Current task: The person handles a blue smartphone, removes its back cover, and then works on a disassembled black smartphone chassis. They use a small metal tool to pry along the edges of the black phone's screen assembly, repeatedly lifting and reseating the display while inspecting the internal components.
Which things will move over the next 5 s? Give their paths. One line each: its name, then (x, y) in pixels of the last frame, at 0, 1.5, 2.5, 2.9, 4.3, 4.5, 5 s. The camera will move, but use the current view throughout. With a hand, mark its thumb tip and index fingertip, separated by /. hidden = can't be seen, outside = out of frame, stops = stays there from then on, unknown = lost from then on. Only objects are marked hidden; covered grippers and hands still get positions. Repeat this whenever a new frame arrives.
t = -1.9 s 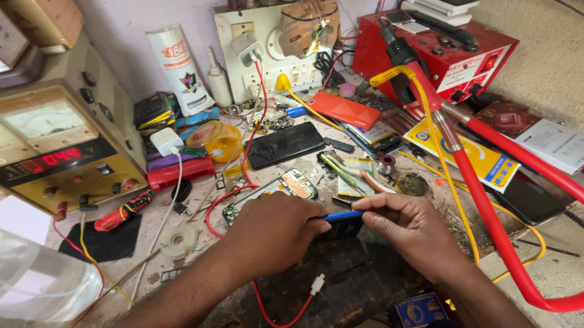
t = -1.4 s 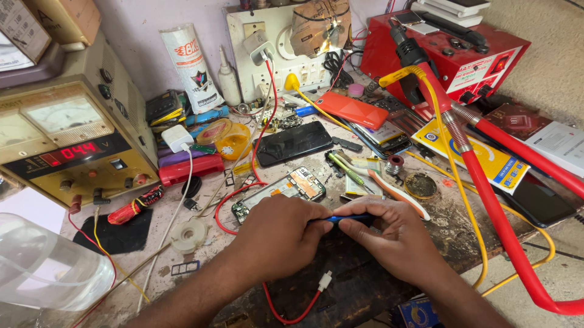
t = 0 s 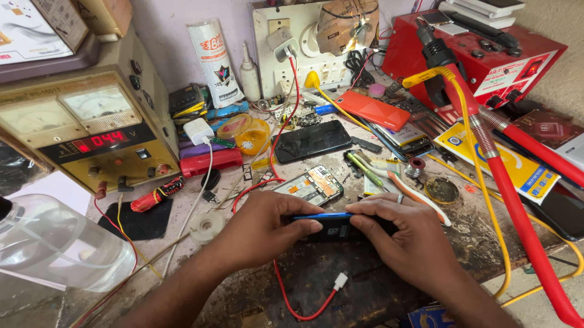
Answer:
blue smartphone: (328, 226) (341, 223) (363, 227) (372, 235) (378, 236) (373, 240) (367, 248)
left hand: (316, 231)/(323, 218) (348, 236)/(354, 213) (344, 238)/(354, 214) (342, 244)/(358, 220) (343, 251)/(363, 221) (370, 263)/(375, 226) (381, 268)/(366, 236)
right hand: (351, 221)/(345, 209) (363, 231)/(366, 212) (383, 238)/(385, 208) (373, 249)/(380, 219) (395, 243)/(404, 214) (397, 244)/(407, 222) (410, 254)/(412, 234)

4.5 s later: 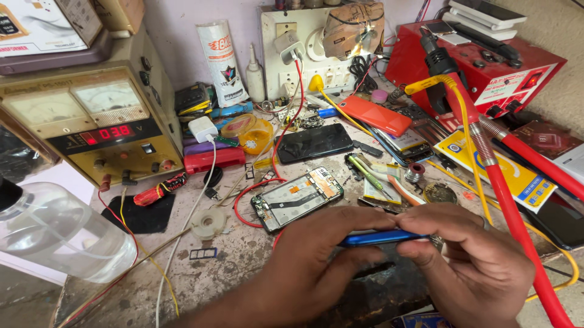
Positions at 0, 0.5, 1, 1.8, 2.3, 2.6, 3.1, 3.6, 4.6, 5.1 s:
blue smartphone: (381, 238) (375, 246) (384, 234) (409, 184) (440, 161) (455, 177) (463, 185) (471, 188) (470, 194) (467, 195)
left hand: (378, 260)/(384, 223) (389, 264)/(376, 232) (400, 247)/(389, 223) (421, 191)/(417, 175) (427, 187)/(425, 132) (431, 188)/(440, 165) (416, 199)/(447, 169) (420, 211)/(454, 173) (440, 223)/(444, 180) (455, 224)/(459, 186)
right hand: (404, 244)/(415, 222) (416, 253)/(419, 234) (417, 242)/(416, 220) (425, 192)/(432, 176) (457, 173)/(471, 159) (465, 191)/(483, 162) (479, 201)/(487, 175) (495, 206)/(491, 194) (492, 209)/(495, 196) (477, 210)/(491, 191)

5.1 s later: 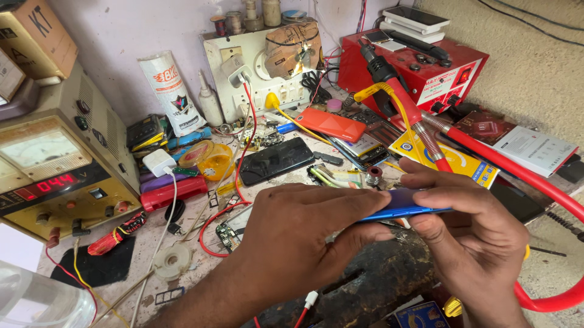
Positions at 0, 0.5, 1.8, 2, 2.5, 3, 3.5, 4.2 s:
blue smartphone: (398, 206) (351, 182) (185, 151) (197, 160) (206, 171) (246, 207) (243, 205) (258, 200)
SIM card tray: (170, 294) (170, 294) (170, 294) (186, 286) (232, 261) (285, 233) (290, 241) (313, 229)
left hand: (386, 238)/(383, 201) (334, 203)/(339, 167) (166, 165)/(167, 160) (175, 173)/(171, 163) (172, 167)/(170, 160) (219, 182)/(229, 168) (214, 183)/(220, 166) (229, 181)/(225, 156)
right hand: (413, 217)/(421, 197) (375, 180)/(376, 166) (224, 262)/(227, 252) (180, 309)/(189, 293) (300, 193)/(298, 189) (305, 226)/(315, 206) (303, 240)/(311, 219) (317, 241)/(327, 217)

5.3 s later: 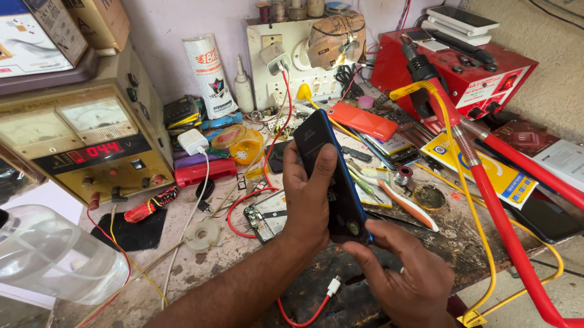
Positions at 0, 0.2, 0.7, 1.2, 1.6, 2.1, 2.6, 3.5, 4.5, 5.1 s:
blue smartphone: (332, 179) (334, 182) (331, 181) (394, 198) (391, 191) (336, 181) (332, 191) (330, 194) stops
left hand: (327, 150)/(318, 140) (331, 153)/(320, 139) (325, 154)/(313, 143) (363, 210)/(367, 186) (383, 216)/(389, 196) (325, 156)/(359, 151) (285, 140)/(353, 156) (287, 145)/(350, 157) stops
right hand: (351, 246)/(377, 225) (348, 251)/(377, 231) (353, 243)/(378, 224) (447, 168)/(457, 146) (422, 178)/(423, 174) (371, 219)/(361, 205) (370, 218)/(351, 212) (364, 220)/(349, 214) stops

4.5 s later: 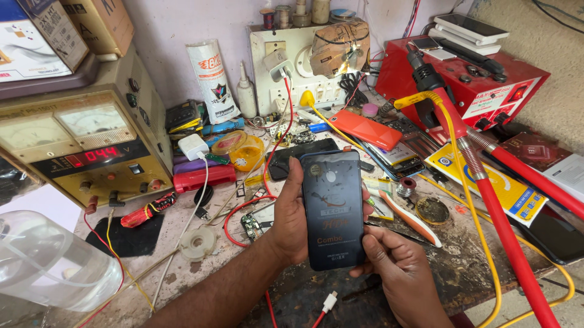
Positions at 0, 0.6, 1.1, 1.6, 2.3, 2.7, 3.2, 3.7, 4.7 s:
blue smartphone: (333, 210) (334, 211) (334, 212) (334, 211) (341, 212) (354, 206) (356, 212) (353, 212) (345, 215)
left hand: (289, 159)/(356, 171) (289, 159)/(357, 173) (289, 160)/(356, 171) (286, 161)/(355, 163) (295, 162)/(366, 167) (353, 214)/(357, 173) (338, 170)/(360, 187) (355, 181)/(362, 188) (342, 170)/(341, 172)
right hand: (368, 240)/(352, 231) (368, 239)/(352, 232) (369, 240)/(354, 232) (371, 240)/(354, 231) (351, 256)/(347, 232) (365, 247)/(363, 229) (378, 235)/(364, 232) (364, 249)/(357, 227) (353, 259)/(355, 221)

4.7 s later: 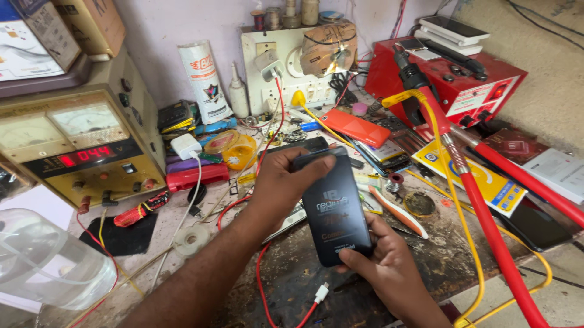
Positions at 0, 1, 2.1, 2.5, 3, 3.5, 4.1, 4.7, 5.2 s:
blue smartphone: (333, 207) (482, 168) (465, 174) stops
disassembled phone chassis: (287, 219) (287, 219) (316, 200) (308, 214) (313, 250) (311, 237) (307, 226) (315, 209) (318, 209)
left hand: (329, 163)/(329, 166) (291, 169)/(290, 168) (346, 207)/(314, 151) (319, 195)/(318, 181) (329, 233)/(341, 222) (323, 220)/(332, 208) (315, 217)/(324, 197) (312, 210)/(318, 182) (324, 235)/(319, 185)
right hand: (341, 249)/(344, 214) (502, 169)/(508, 162) (361, 198)/(366, 180) (386, 222)/(389, 209) (370, 215)/(373, 208) (369, 224)/(371, 212) (377, 215)/(372, 195) (336, 210)/(338, 196) (344, 211)/(342, 203)

